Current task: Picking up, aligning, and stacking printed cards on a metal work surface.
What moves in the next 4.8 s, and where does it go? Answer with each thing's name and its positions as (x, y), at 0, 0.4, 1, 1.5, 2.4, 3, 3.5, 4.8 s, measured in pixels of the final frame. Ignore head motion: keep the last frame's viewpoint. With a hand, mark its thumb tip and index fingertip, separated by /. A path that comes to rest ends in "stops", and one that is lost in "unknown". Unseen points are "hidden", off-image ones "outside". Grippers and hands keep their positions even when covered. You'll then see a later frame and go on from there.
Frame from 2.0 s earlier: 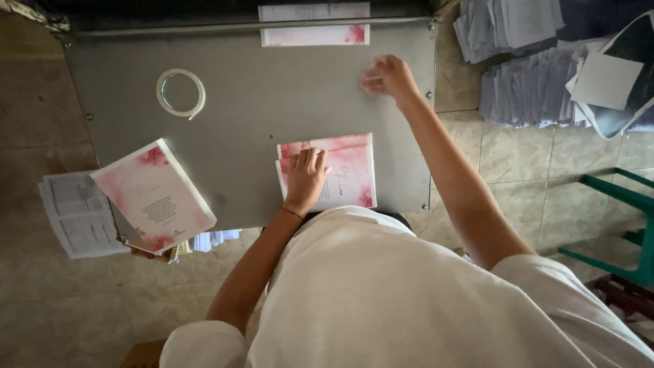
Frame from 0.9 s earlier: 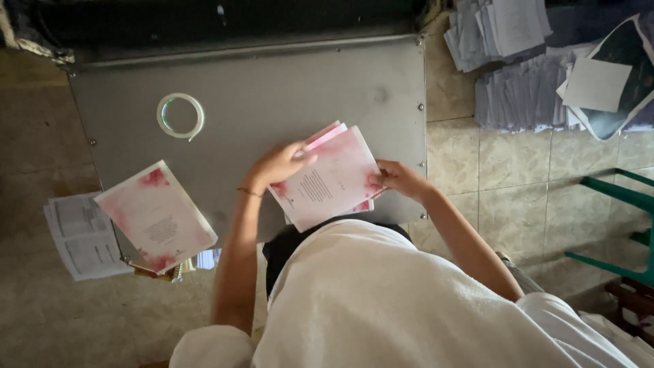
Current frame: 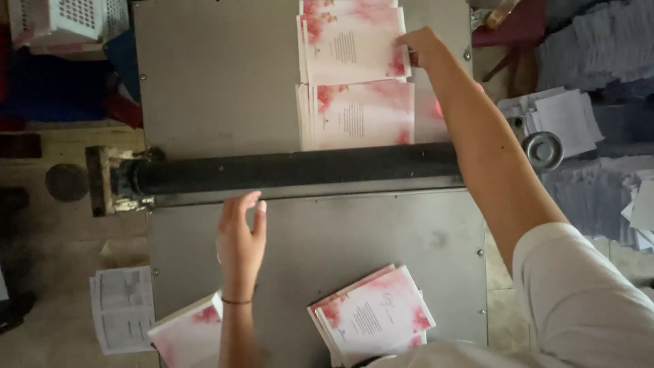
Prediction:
stack of pink floral cards: (354, 46) (349, 36) (335, 25) (353, 93) (367, 69) (353, 253) (358, 271) (345, 296)
left hand: (260, 205)/(257, 196) (298, 101)/(285, 97) (299, 36)/(292, 44) (318, 108)/(300, 109) (339, 63)/(311, 66) (308, 283)/(273, 256) (331, 294)/(284, 259) (267, 300)/(282, 266)
right hand: (392, 44)/(400, 45) (377, 25)/(392, 30) (383, 16)/(393, 11) (399, 93)/(424, 89) (435, 80)/(447, 67) (416, 263)/(423, 230) (404, 272)/(424, 236) (438, 277)/(404, 250)

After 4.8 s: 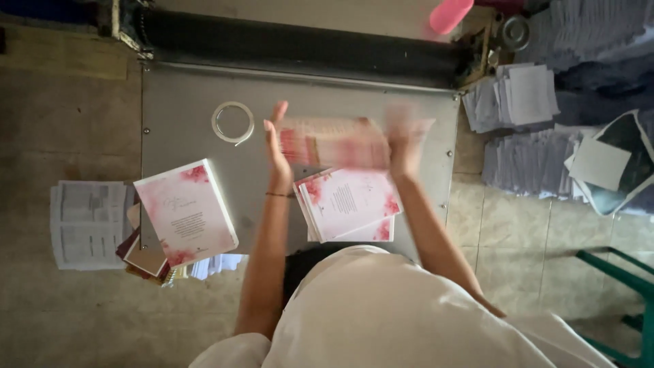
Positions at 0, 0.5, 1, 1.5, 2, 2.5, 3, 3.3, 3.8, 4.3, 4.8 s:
stack of pink floral cards: (333, 144) (331, 116) (334, 116) (344, 120) (336, 116) (188, 204) (176, 217) stops
thin bunch of pink floral cards: hidden hidden hidden hidden hidden hidden (351, 202) (356, 200) (372, 215) stops
left hand: (265, 122)/(282, 101) (258, 88)/(278, 69) (284, 92)/(270, 68) (311, 114)/(293, 109) (298, 145)/(272, 126) (200, 253)/(184, 243) (209, 272)/(190, 276) (271, 199)/(258, 204) (366, 195)/(367, 197) (358, 193)/(361, 186) (364, 201)/(364, 187)
right hand: (418, 124)/(389, 116) (427, 106)/(393, 86) (380, 139)/(391, 95) (378, 127)/(393, 110) (366, 127)/(375, 104) (343, 138)/(340, 118) (379, 171)/(384, 156) (394, 184)/(402, 169) (408, 194)/(413, 179) (395, 192)/(399, 182) (387, 201)/(397, 196)

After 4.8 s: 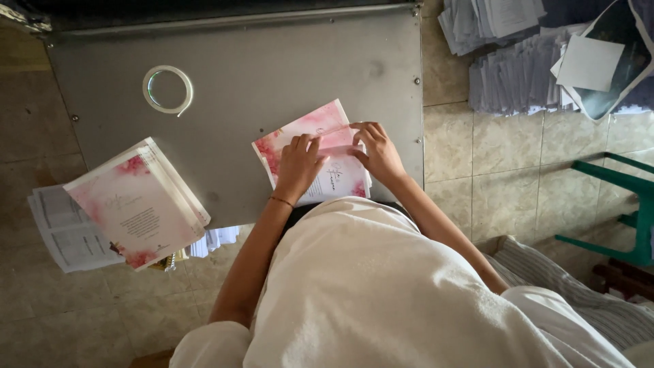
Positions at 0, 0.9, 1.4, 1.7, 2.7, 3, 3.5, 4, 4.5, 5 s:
thin bunch of pink floral cards: (332, 169) (320, 166) (304, 92) (286, 32) hidden hidden hidden hidden hidden hidden
thin bunch of pink floral cards: hidden hidden (313, 157) (313, 157) (304, 135) (306, 89) (298, 21) hidden hidden hidden
thin bunch of pink floral cards: hidden hidden hidden hidden hidden (321, 165) (321, 165) (321, 162) (319, 163) (307, 141)
left hand: (325, 157)/(321, 142) (317, 145)/(317, 141) (286, 83)/(288, 69) (319, 147)/(301, 117) (301, 109)/(299, 106) (284, 89)/(279, 68) (322, 155)/(318, 130) (320, 156)/(317, 137) (323, 158)/(315, 141) (301, 113)/(298, 117)
right hand: (347, 152)/(356, 145) (359, 147)/(356, 139) (346, 105)/(346, 106) (329, 44)/(328, 50) (362, 143)/(357, 139) (353, 107)/(353, 108) (366, 50)/(370, 42) (358, 144)/(361, 130) (355, 152)/(358, 136) (360, 142)/(359, 137)

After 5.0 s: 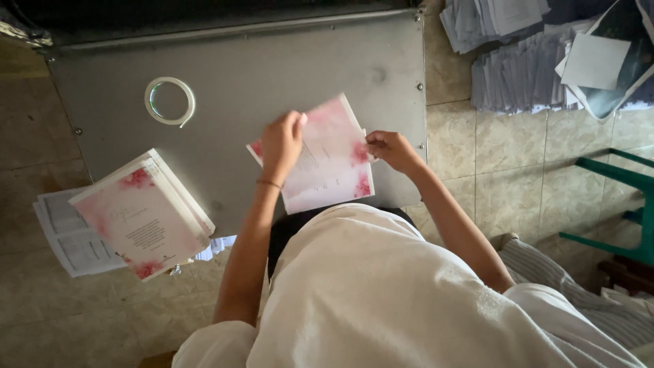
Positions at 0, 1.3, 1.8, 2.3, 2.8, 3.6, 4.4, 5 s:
stack of pink floral cards: (329, 186) (329, 186) (329, 186) (329, 186) (329, 186) (329, 186) (312, 152) (284, 33)
thin bunch of pink floral cards: (312, 148) (291, 11) hidden hidden hidden hidden hidden hidden
thin bunch of pink floral cards: hidden (324, 172) (323, 172) (323, 169) (316, 153) (285, 36) hidden hidden
left hand: (305, 120)/(302, 124) (337, 160)/(328, 154) (334, 153)/(329, 139) (333, 153)/(328, 139) (311, 122)/(312, 116) (322, 158)/(315, 142) (307, 124)/(307, 124) (269, 124)/(265, 109)
right hand: (365, 147)/(364, 142) (364, 128)/(363, 126) (363, 137)/(362, 131) (365, 136)/(362, 134) (365, 155)/(358, 157) (333, 49)/(334, 51) (363, 164)/(358, 160) (328, 56)/(331, 61)

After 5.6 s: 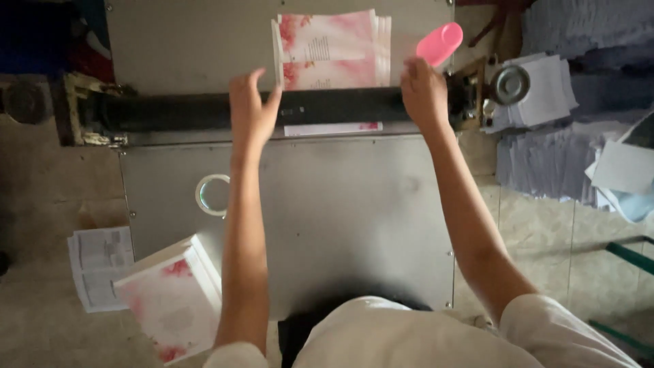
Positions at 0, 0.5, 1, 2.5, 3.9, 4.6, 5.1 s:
stack of pink floral cards: (333, 92) (319, 51) (343, 23) (325, 292) (163, 322) (156, 338) (162, 316)
left hand: (279, 88)/(263, 73) (289, 60)/(281, 63) (319, 11)/(302, 9) (268, 293)/(266, 271) (170, 362)/(166, 356) outside (164, 356)/(166, 342)
right hand: (406, 74)/(403, 71) (361, 51)/(375, 55) (369, 44)/(363, 48) (378, 292)/(391, 259) (383, 269)/(380, 249) (438, 252)/(428, 237) (436, 253)/(432, 251)

